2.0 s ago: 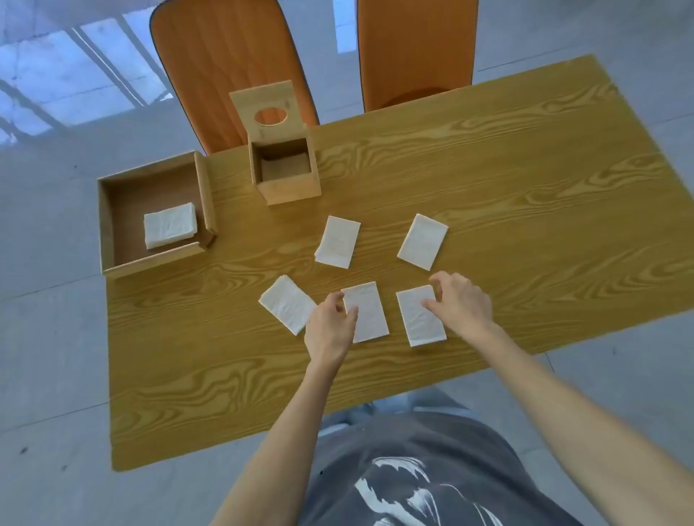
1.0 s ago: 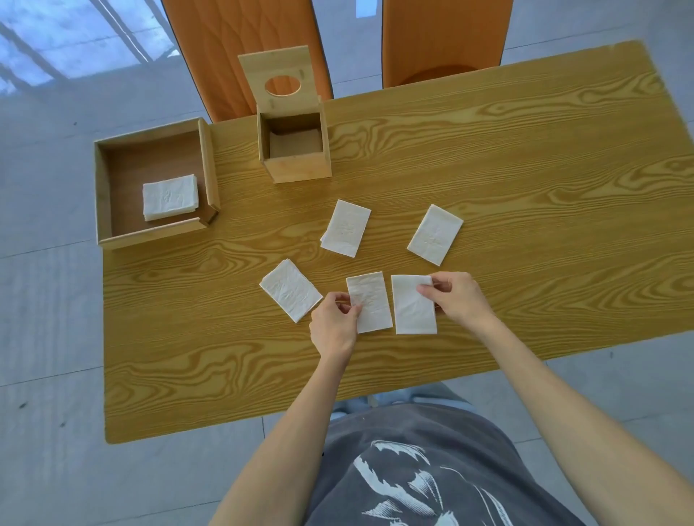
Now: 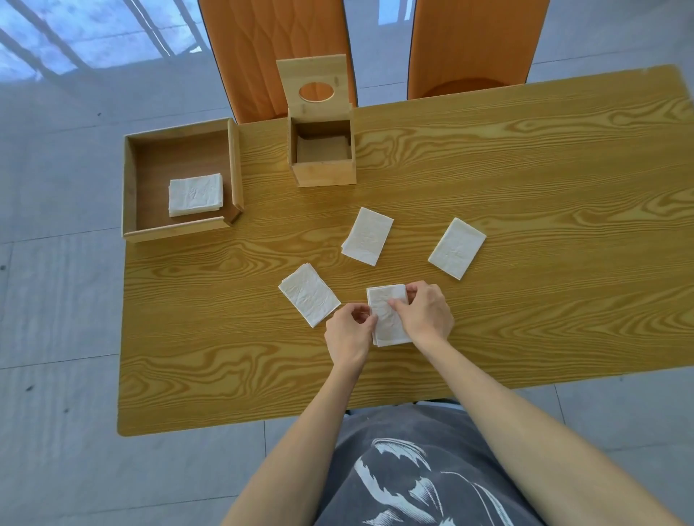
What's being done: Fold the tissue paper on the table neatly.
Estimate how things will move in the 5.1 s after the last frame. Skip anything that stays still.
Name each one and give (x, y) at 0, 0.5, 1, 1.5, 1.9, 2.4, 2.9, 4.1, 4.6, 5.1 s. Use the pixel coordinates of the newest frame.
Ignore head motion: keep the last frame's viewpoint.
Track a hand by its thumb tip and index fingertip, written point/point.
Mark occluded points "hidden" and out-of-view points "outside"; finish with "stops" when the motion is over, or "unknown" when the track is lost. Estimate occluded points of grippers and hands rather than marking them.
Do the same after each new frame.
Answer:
folded white tissue: (389, 314) (371, 321) (294, 319) (276, 323) hidden hidden hidden hidden hidden hidden
folded white tissue: (309, 294) (309, 294) (309, 294) (301, 288) (274, 306) (284, 305) (314, 275) hidden hidden hidden
folded white tissue: (368, 235) (368, 235) (368, 235) (368, 235) (368, 235) (368, 235) (367, 236) (327, 271) (323, 277) (351, 275)
left hand: (375, 313)/(371, 310) (371, 318)/(348, 306) (288, 320)/(288, 319) (267, 326)/(267, 325) (259, 320)/(272, 317) (283, 307)/(281, 304) (307, 276)/(305, 273) (301, 273)/(309, 273) (320, 272)/(317, 272) (344, 276)/(339, 270)
right hand: (393, 297)/(407, 291) (370, 310)/(375, 300) (324, 291)/(333, 286) (318, 282)/(324, 274) (289, 302)/(294, 295) (298, 298)/(310, 297) (369, 236)/(385, 237) (334, 262)/(339, 261) (332, 265)/(341, 266) (423, 244)/(424, 251)

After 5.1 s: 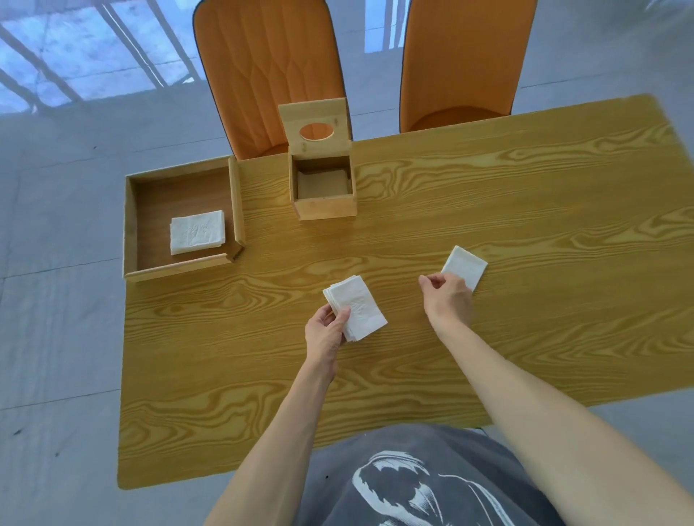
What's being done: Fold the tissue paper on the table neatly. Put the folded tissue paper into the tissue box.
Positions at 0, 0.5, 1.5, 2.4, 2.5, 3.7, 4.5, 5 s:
folded white tissue: (356, 308) (375, 304) hidden hidden hidden hidden hidden hidden
folded white tissue: (463, 270) (457, 275) (376, 301) (361, 301) (357, 307) (343, 261) (321, 175) (323, 183)
left hand: (349, 310)/(343, 303) (368, 305)/(361, 299) (361, 301)/(362, 301) (351, 312)/(336, 298) (349, 317)/(337, 302) (324, 264)/(321, 259) (293, 162)/(294, 165) (295, 160)/(290, 170)
right hand: (426, 274)/(427, 280) (459, 274)/(477, 281) (381, 299)/(387, 291) (377, 303)/(377, 294) (375, 307)/(373, 298) (364, 261)/(359, 250) (339, 164)/(343, 157) (340, 159)/(346, 164)

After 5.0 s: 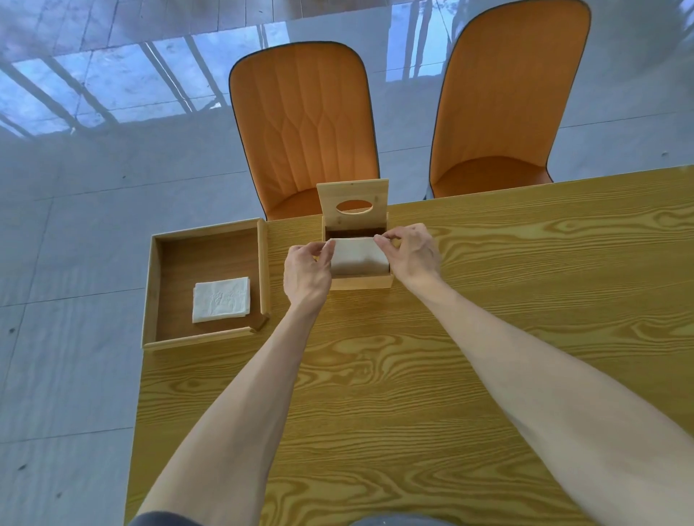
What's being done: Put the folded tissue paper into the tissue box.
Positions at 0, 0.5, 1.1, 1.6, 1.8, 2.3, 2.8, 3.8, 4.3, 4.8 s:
stack of white tissues: (221, 299) (221, 299) (221, 299) (219, 298) (221, 297) (220, 302) (233, 289) (356, 250) stops
left hand: (331, 236)/(324, 242) (329, 237)/(314, 238) (227, 272)/(220, 272) (202, 296)/(174, 288) (201, 294)/(174, 287) (208, 299)/(203, 297) (213, 281)/(209, 273) (332, 232)/(328, 235) (330, 235)/(320, 234) (308, 178)/(313, 178)
right hand: (378, 235)/(384, 238) (380, 241)/(387, 229) (301, 253)/(304, 242) (215, 300)/(238, 285) (216, 299)/(224, 291) (222, 301)/(222, 295) (244, 277)/(249, 281) (379, 229)/(387, 229) (381, 235)/(391, 228) (402, 163)/(394, 172)

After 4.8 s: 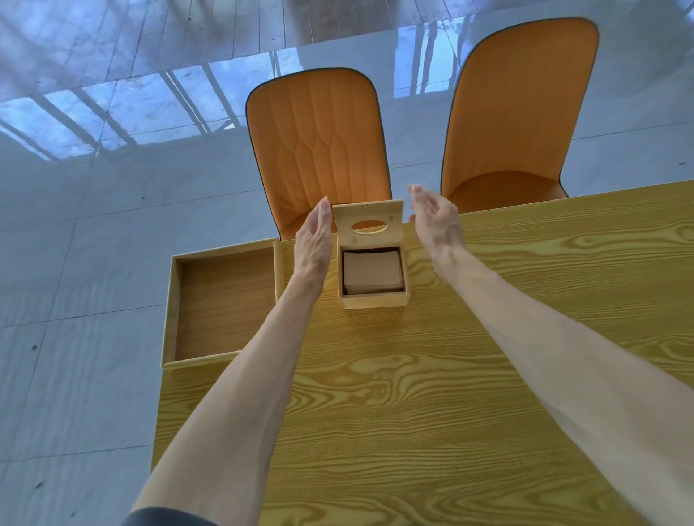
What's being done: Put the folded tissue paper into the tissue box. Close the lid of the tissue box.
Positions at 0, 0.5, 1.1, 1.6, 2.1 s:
wooden tissue box lid with oval hole: (370, 224) (370, 232) (370, 247) (372, 263) (372, 265)
left hand: (325, 201)/(329, 199) (335, 216)/(337, 223) (344, 256)/(333, 257) (348, 291)/(332, 273) (351, 296)/(335, 278)
right hand: (417, 184)/(409, 192) (405, 202)/(411, 230) (405, 243)/(411, 246) (402, 280)/(415, 263) (400, 286)/(411, 268)

